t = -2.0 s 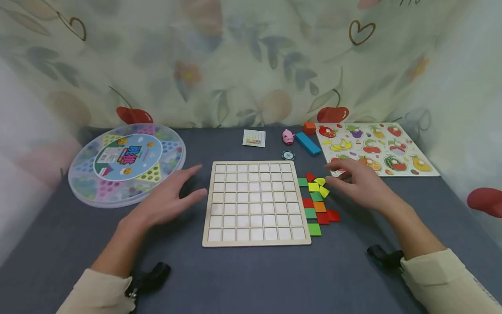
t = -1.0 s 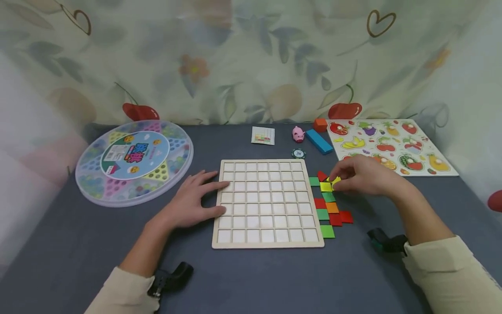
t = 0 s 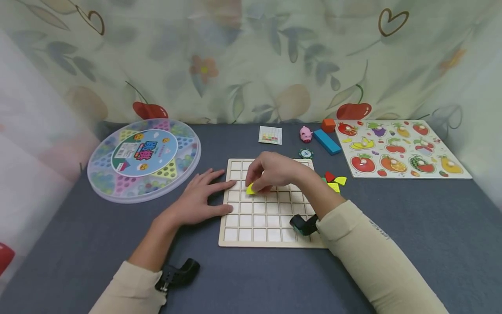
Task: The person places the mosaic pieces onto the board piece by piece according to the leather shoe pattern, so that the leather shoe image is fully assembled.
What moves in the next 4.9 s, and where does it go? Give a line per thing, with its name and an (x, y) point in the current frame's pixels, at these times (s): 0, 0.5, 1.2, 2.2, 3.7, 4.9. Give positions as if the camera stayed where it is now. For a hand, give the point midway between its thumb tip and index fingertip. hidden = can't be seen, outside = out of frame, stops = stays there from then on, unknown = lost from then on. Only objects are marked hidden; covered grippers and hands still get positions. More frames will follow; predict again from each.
yellow quarter-circle tile: (341, 181) (341, 181) (341, 181) (344, 181) (272, 197) (271, 196)
right hand: (252, 188) (247, 194) (256, 189) (339, 181) (266, 195) (329, 187)

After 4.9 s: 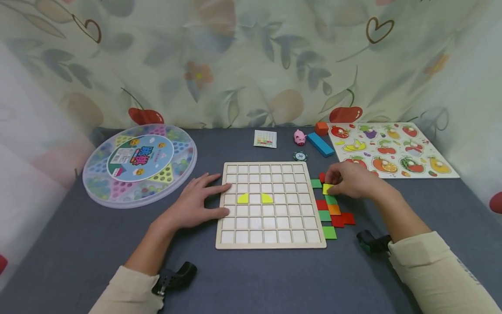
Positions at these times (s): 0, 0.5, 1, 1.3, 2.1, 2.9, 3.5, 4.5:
yellow square tile: (328, 189) (296, 188) (255, 207) stops
orange square tile: (334, 210) (334, 210) (334, 210) (334, 210) (334, 210) (333, 210) (295, 193) (242, 210)
right hand: (323, 188) (293, 185) (254, 201) (252, 206) (309, 199) (327, 209) (290, 191) (240, 206)

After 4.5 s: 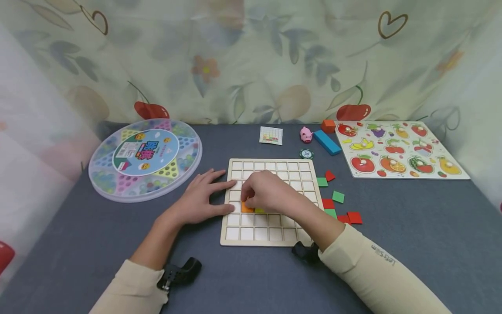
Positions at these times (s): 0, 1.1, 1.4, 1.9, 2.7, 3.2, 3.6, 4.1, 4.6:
green square tile: (331, 213) (331, 213) (331, 213) (331, 215) (296, 201) (251, 214) (247, 220) stops
right hand: (245, 203) (304, 199) (323, 210) (325, 215) (291, 199) (251, 209) (245, 216) (248, 216) (293, 201)

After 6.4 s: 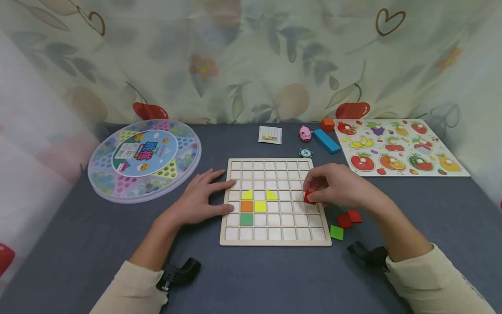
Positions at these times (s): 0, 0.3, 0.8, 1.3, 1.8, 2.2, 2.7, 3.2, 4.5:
red square tile: (309, 197) (277, 204) (260, 220) stops
red square tile: (344, 222) (344, 222) (344, 222) (344, 222) (344, 222) (345, 221) (328, 208) (285, 210) (274, 220)
right hand: (303, 196) (273, 203) (258, 216) (267, 214) (322, 212) (336, 220) (321, 206) (282, 208) (306, 211)

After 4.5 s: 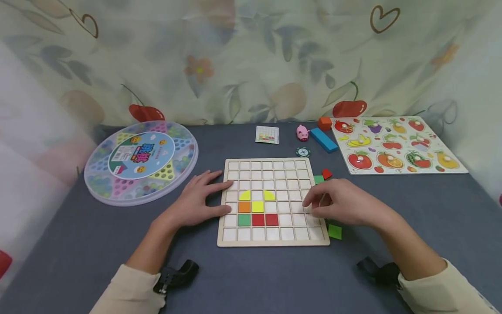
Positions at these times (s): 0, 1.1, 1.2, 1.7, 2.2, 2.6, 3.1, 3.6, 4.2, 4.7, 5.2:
light green square tile: (335, 231) (314, 212) (305, 212) (286, 218) stops
green square tile: (336, 194) (336, 194) (336, 194) (336, 194) (336, 194) (336, 193) (336, 193) (328, 190) (300, 219) stops
right hand: (304, 211) (308, 211) (300, 210) (282, 213) (283, 216) (304, 208) (329, 191) (323, 190) (297, 214) (294, 217) (301, 201)

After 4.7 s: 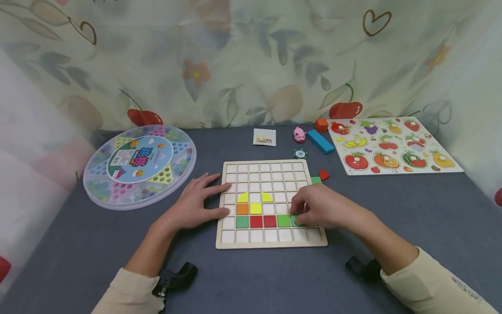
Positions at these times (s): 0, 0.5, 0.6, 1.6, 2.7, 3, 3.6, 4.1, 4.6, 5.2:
green square tile: (316, 181) hidden hidden (306, 185) (268, 210) stops
red square tile: (350, 215) (350, 215) (350, 215) (350, 215) (350, 215) (350, 215) (350, 215) (350, 214) (317, 201) (282, 206)
right hand: (291, 218) (298, 202) (304, 191) (300, 183) (265, 206) (280, 203) (334, 213) (340, 213) (310, 201) (276, 203)

